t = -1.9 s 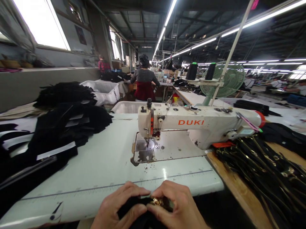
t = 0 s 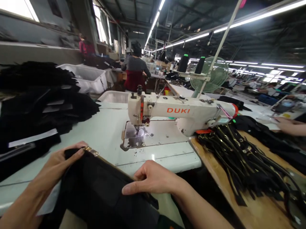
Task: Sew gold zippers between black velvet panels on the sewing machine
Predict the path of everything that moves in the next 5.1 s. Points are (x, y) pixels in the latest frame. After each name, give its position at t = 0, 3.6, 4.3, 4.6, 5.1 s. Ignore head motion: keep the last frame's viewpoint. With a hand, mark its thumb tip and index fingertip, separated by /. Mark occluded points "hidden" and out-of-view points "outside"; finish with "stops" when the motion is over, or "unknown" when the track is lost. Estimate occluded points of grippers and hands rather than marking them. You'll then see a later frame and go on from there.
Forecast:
black velvet panel with leather trim and white label: (98, 196) (104, 149) (111, 144) (123, 148) (118, 145)
gold zipper on black tape: (115, 169) (140, 153) (137, 148) (141, 148) (140, 147)
right hand: (119, 201)/(149, 188) (142, 147)/(136, 144) (136, 148)/(134, 142) (141, 146)/(137, 145) (138, 146)/(136, 141)

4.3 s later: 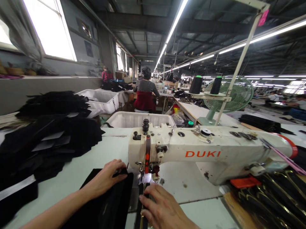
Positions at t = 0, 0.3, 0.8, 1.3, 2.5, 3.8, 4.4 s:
black velvet panel with leather trim and white label: (105, 204) (121, 212) (113, 209) (112, 208) (112, 198) outside (101, 228)
gold zipper on black tape: (142, 213) (149, 214) (147, 215) (145, 217) (144, 201) outside (169, 204)
left hand: (129, 172)/(128, 170) (133, 187)/(135, 176) (134, 217)/(142, 191) (130, 220)/(146, 189) (131, 205)/(145, 183) outside (115, 220)/outside
right hand: (141, 213)/(138, 199) (148, 208)/(142, 206) (143, 212)/(141, 201) (146, 209)/(141, 200) (146, 196)/(143, 183) (166, 220)/(149, 197) (180, 205)/(174, 216)

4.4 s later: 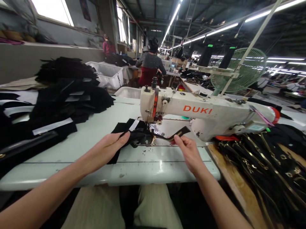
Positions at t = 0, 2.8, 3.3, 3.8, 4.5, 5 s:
black velvet panel with leather trim and white label: (123, 137) (124, 135) (126, 139) (125, 138) (123, 131) (124, 128)
gold zipper on black tape: (165, 137) (148, 141) (149, 151) (148, 149) (148, 138) (148, 136)
left hand: (131, 133)/(119, 148) (139, 153)/(153, 149) (136, 172)/(151, 148) (139, 170)/(151, 149) (136, 159)/(149, 141) (136, 158)/(148, 139)
right hand: (173, 136)/(168, 145) (154, 135)/(153, 132) (154, 130)/(152, 130) (153, 125)/(153, 125) (155, 138)/(148, 131) (153, 144)/(147, 144)

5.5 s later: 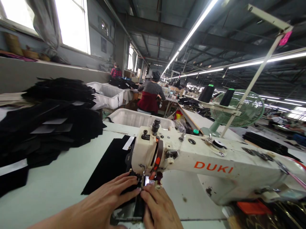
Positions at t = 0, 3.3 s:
black velvet panel with leather trim and white label: (110, 170) (176, 224)
gold zipper on black tape: (142, 184) (138, 224)
right hand: (147, 208)/(138, 195) outside

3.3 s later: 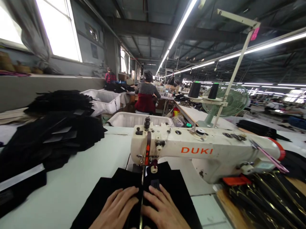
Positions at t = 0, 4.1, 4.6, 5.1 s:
black velvet panel with leather trim and white label: (173, 200) (170, 193) (169, 189) (169, 188)
gold zipper on black tape: (142, 204) (143, 199) (142, 195) (143, 192)
right hand: (148, 223)/(137, 208) (144, 198)/(141, 195) (150, 194)/(144, 189) (142, 196)/(142, 184)

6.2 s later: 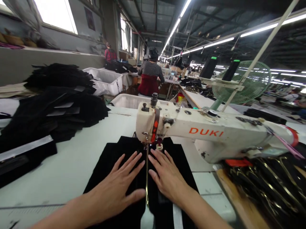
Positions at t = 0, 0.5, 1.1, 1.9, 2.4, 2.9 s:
black velvet panel with leather trim and white label: (175, 181) (177, 178) (178, 182) (177, 184) (174, 173) (171, 165)
gold zipper on black tape: (147, 175) (147, 173) (148, 177) (147, 176) (146, 168) (146, 161)
plain black velvet panel: (116, 178) (113, 175) (108, 189) (108, 185) hidden hidden
left hand: (142, 195)/(148, 165) (116, 204)/(132, 182) (127, 227)/(147, 208) outside/(148, 214) unknown
right hand: (150, 173)/(147, 159) (151, 198)/(147, 190) (153, 214)/(144, 200) (150, 213)/(143, 202) unknown

